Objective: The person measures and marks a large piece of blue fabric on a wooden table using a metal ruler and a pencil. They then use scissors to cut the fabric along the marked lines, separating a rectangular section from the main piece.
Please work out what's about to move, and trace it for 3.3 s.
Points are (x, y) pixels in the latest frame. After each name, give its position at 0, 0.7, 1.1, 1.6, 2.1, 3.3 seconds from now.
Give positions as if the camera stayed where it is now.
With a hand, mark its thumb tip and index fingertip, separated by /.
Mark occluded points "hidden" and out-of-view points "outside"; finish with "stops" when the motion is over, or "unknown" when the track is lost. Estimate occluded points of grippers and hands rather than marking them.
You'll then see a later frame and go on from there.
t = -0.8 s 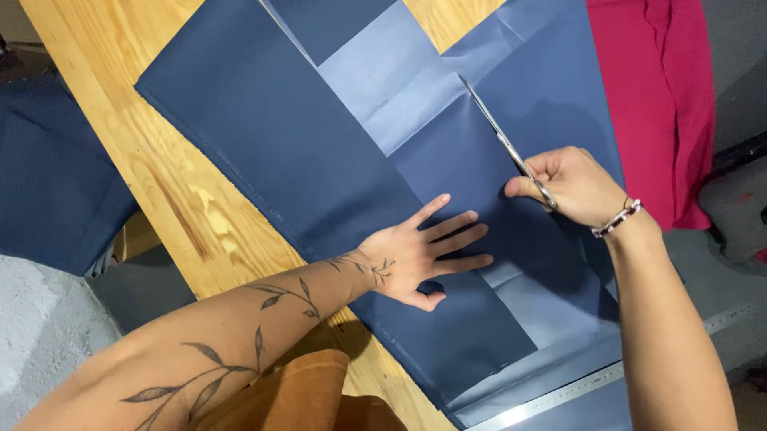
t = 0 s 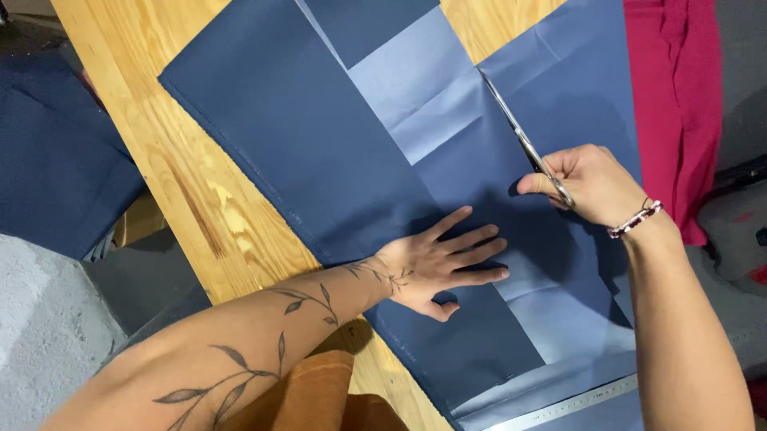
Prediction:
metal scissors: (530, 147) (663, 166) outside outside (322, 407) (324, 421)
left hand: (455, 310)/(508, 272) (459, 315)/(512, 279) (446, 315)/(499, 286) (328, 296)/(384, 287) (208, 293)/(243, 269) (216, 343)/(237, 315)
right hand: (513, 185)/(568, 199) (621, 194)/(624, 225) outside (299, 416)/outside (283, 403)/(306, 407) (294, 425)/(304, 429)

